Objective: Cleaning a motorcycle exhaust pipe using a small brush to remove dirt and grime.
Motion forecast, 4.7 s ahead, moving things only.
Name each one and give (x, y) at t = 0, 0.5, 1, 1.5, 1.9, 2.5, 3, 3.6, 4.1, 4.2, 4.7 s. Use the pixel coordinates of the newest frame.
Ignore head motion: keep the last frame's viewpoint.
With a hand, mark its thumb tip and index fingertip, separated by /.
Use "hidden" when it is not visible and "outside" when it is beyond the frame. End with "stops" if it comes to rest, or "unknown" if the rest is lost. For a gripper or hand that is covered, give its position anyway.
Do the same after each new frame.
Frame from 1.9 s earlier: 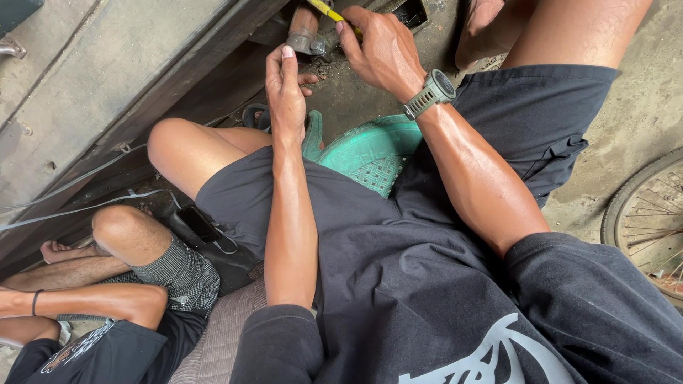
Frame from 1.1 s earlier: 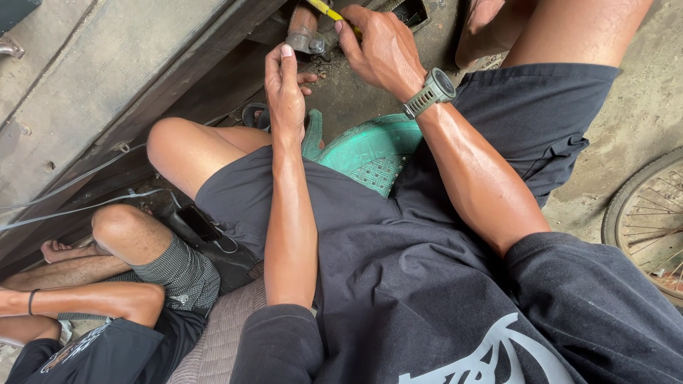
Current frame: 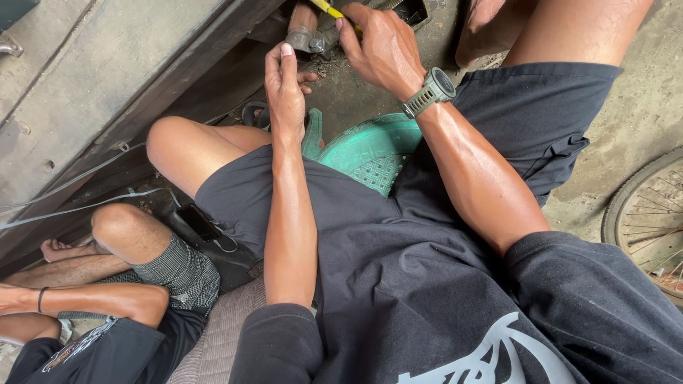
right hand: (345, 23)/(346, 24) (344, 23)/(347, 27) (345, 23)/(343, 16) (341, 25)/(342, 24) (343, 24)/(340, 20) (343, 25)/(336, 16) stops

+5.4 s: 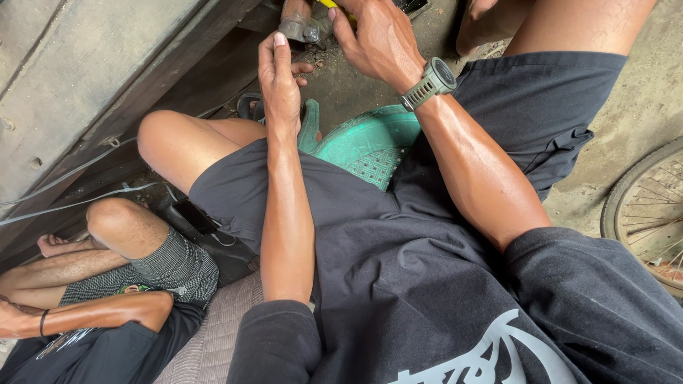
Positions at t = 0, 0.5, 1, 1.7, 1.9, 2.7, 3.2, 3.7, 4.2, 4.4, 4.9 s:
small yellow-handled brush: (328, 3) (328, 4) (331, 4) (334, 4) (333, 4) (352, 14) (351, 14) (350, 14) (354, 9) (351, 13) outside
right hand: (338, 13)/(337, 12) (337, 15)/(338, 14) (340, 15)/(340, 12) (340, 12)/(339, 9) (339, 13)/(343, 15) (340, 11)/(345, 17) (340, 11)/(350, 25) (338, 11)/(349, 25) (344, 9)/(357, 24) (340, 9)/(345, 17) (340, 10)/(333, 0)

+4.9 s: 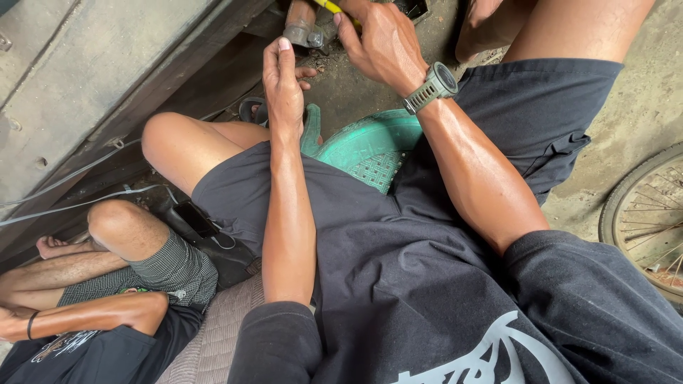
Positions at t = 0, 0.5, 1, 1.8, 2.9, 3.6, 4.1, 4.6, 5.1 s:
right hand: (344, 19)/(337, 9) (346, 15)/(347, 11) (343, 20)/(346, 23) (347, 17)/(346, 15) (345, 20)/(344, 18) (344, 21)/(341, 13) (346, 19)/(340, 9) (344, 20)/(345, 19) (343, 22)/(345, 23)

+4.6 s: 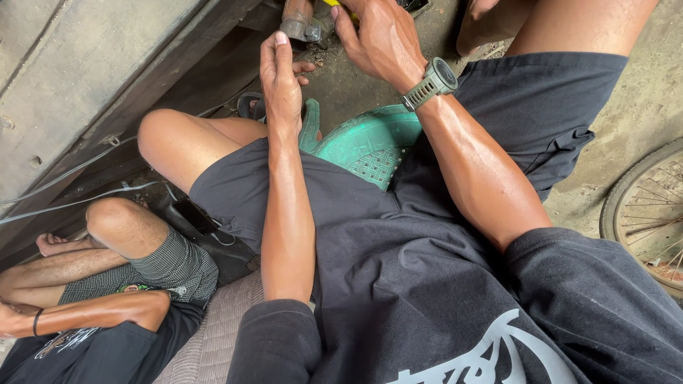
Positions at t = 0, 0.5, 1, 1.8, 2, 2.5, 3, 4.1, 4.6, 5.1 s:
small yellow-handled brush: (331, 2) (332, 5) (348, 14) (350, 16) (351, 16) (351, 18) hidden (333, 15) (349, 11) (340, 1)
left hand: (280, 42)/(292, 31) (281, 43)/(292, 32) (280, 43)/(292, 32) (279, 42)/(291, 31) (279, 42)/(291, 31) (279, 43)/(292, 32) (280, 43)/(292, 32) (294, 57)/(301, 52) (310, 46)/(317, 43) (299, 37)/(306, 33)
right hand: (341, 13)/(341, 12) (339, 15)/(342, 16) (338, 14)/(342, 18) (337, 15)/(347, 27) (339, 13)/(349, 23) (338, 15)/(351, 30) (336, 17)/(347, 29) (350, 36)/(351, 30) (364, 32)/(366, 25) (354, 22)/(355, 12)

